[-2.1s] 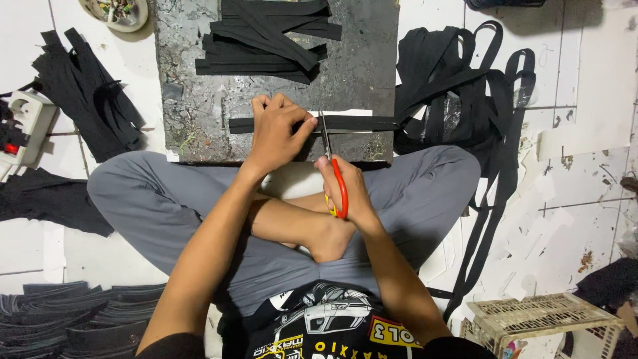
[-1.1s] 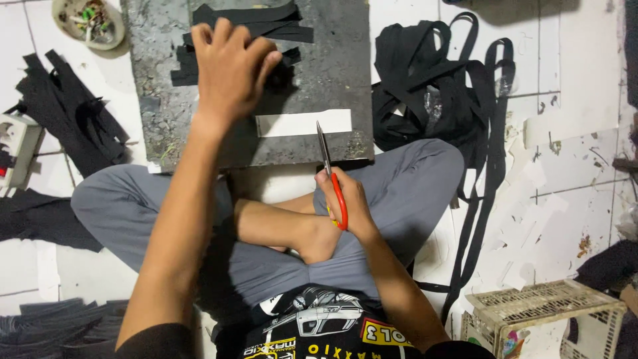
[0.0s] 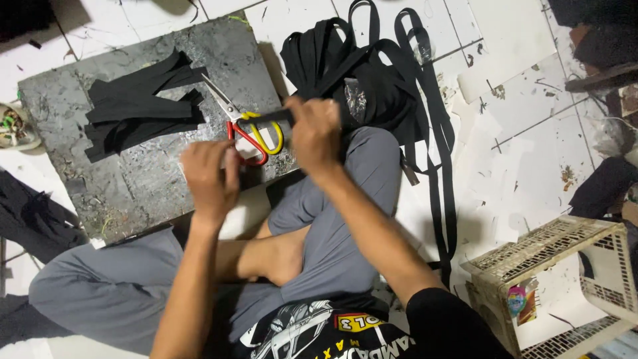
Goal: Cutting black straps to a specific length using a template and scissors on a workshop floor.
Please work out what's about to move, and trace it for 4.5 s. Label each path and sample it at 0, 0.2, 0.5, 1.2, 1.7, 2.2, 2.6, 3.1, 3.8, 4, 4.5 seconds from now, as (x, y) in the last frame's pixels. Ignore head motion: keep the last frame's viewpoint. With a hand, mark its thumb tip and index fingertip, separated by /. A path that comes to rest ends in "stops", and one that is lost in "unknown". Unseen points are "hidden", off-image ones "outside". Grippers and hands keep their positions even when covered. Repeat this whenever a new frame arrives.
long black strap: (299, 116) (270, 149) (243, 153) (217, 179) (234, 182) (238, 194) (232, 213) (225, 185) (215, 174) (227, 191) (200, 165)
left hand: (232, 149)/(235, 144) (262, 156)/(259, 156) (201, 145)/(220, 173) (217, 186)/(230, 169) (158, 189)/(150, 189) (174, 202)/(176, 231) (232, 217)/(249, 187) (161, 184)/(149, 182) (197, 170)/(190, 165) (223, 180)/(227, 196) (171, 167)/(164, 158)
right hand: (299, 111)/(285, 101) (254, 145)/(243, 127) (255, 148)/(245, 139) (227, 189)/(232, 187) (288, 152)/(309, 172) (303, 152)/(321, 174) (221, 224)/(247, 224) (281, 148)/(299, 169) (241, 155)/(257, 174) (218, 177)/(239, 191) (237, 141)/(258, 161)

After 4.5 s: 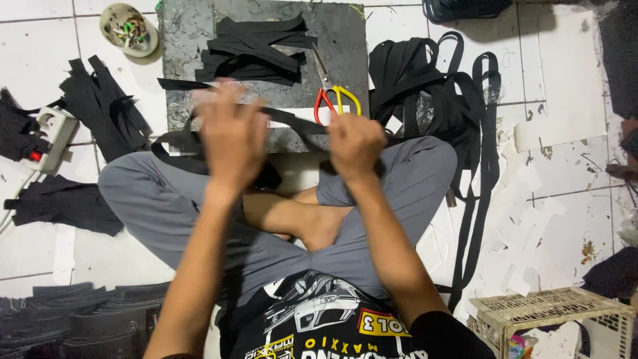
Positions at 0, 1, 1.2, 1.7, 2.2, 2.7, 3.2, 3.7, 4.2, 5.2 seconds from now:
long black strap: (294, 120) (280, 129) (281, 129) (286, 131) (288, 156) (293, 144) (292, 146) (296, 161) (267, 174) (315, 147)
left hand: (265, 114)/(264, 104) (206, 109)/(204, 134) (211, 112)/(206, 117) (192, 112)/(189, 137) (276, 140)/(273, 161) (276, 133)/(287, 121) (223, 164)/(227, 173) (278, 141)/(294, 152) (246, 162)/(249, 147) (280, 166)/(290, 149)
right hand: (332, 111)/(341, 135) (348, 107)/(356, 132) (349, 107)/(357, 131) (384, 108)/(388, 138) (301, 140)/(310, 150) (300, 155)/(319, 170) (351, 133)/(349, 105) (277, 201)/(279, 210) (323, 153)/(327, 125) (359, 142)/(357, 147)

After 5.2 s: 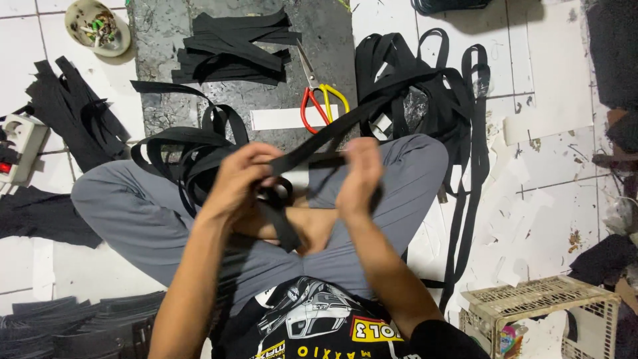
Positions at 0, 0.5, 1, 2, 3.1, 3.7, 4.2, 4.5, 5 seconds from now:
long black strap: (304, 150) (287, 200) (296, 193) (288, 166) (296, 167) (286, 149) (309, 148) (330, 156) (271, 123)
left hand: (268, 171)/(277, 152) (200, 176)/(219, 188) (255, 216)/(252, 227) (182, 187)/(182, 206) (234, 211)/(229, 216) (137, 146)/(127, 164) (160, 169)/(148, 147) (320, 173)/(322, 132) (167, 113)/(179, 121)
right hand: (349, 144)/(347, 149) (341, 142)/(352, 136) (303, 172)/(286, 172) (418, 135)/(404, 120) (346, 140)/(341, 118) (395, 158)/(389, 140) (446, 149)/(449, 144) (351, 154)/(354, 171) (361, 121)/(364, 133)

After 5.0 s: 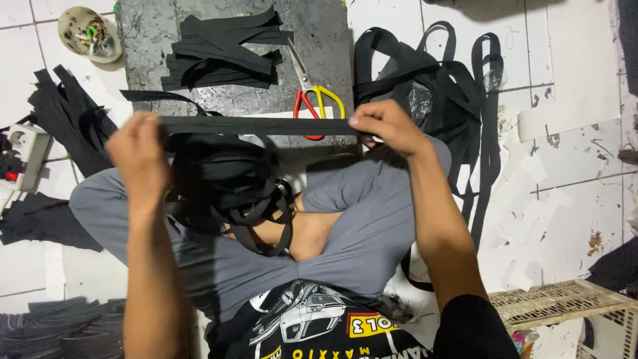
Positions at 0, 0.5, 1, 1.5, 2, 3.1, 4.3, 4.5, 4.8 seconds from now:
long black strap: (259, 126) (339, 133) (390, 118) (382, 118) (399, 120) (424, 124) (391, 114) (407, 121) (432, 111)
left hand: (155, 120)/(168, 127) (332, 134)/(347, 120) (287, 110)/(272, 130) (371, 112)/(361, 126) (340, 117)/(326, 132) (349, 111)/(338, 121) (392, 115)/(378, 122) (374, 110)/(359, 121) (344, 99)/(331, 107)
right hand: (352, 121)/(357, 133) (343, 138)/(348, 147) (523, 99)/(514, 105) (400, 108)/(388, 103) (479, 95)/(484, 113) (532, 112)/(531, 111) (396, 118)/(390, 143) (448, 108)/(448, 131) (556, 108)/(557, 116)

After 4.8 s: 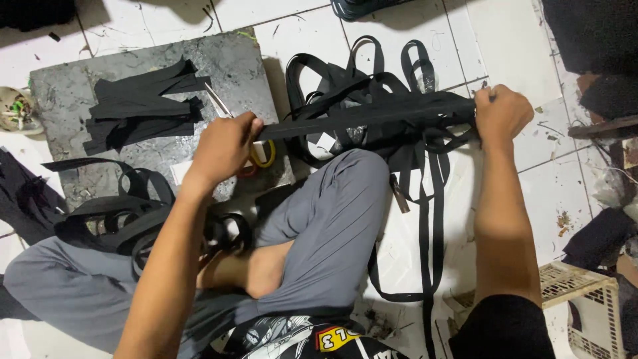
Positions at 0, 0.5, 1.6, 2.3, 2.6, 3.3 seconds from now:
long black strap: (359, 118) (316, 136) (340, 125) (327, 121) (343, 117) (352, 116)
left hand: (258, 124)/(251, 133) (298, 134)/(291, 143) (256, 130)/(250, 139) (286, 122)/(276, 135) (276, 126)/(265, 135) (294, 129)/(286, 137)
right hand: (485, 92)/(489, 99) (329, 120)/(329, 136) (445, 89)/(442, 103) (369, 92)/(375, 111) (424, 75)/(433, 82) (428, 77)/(430, 98)

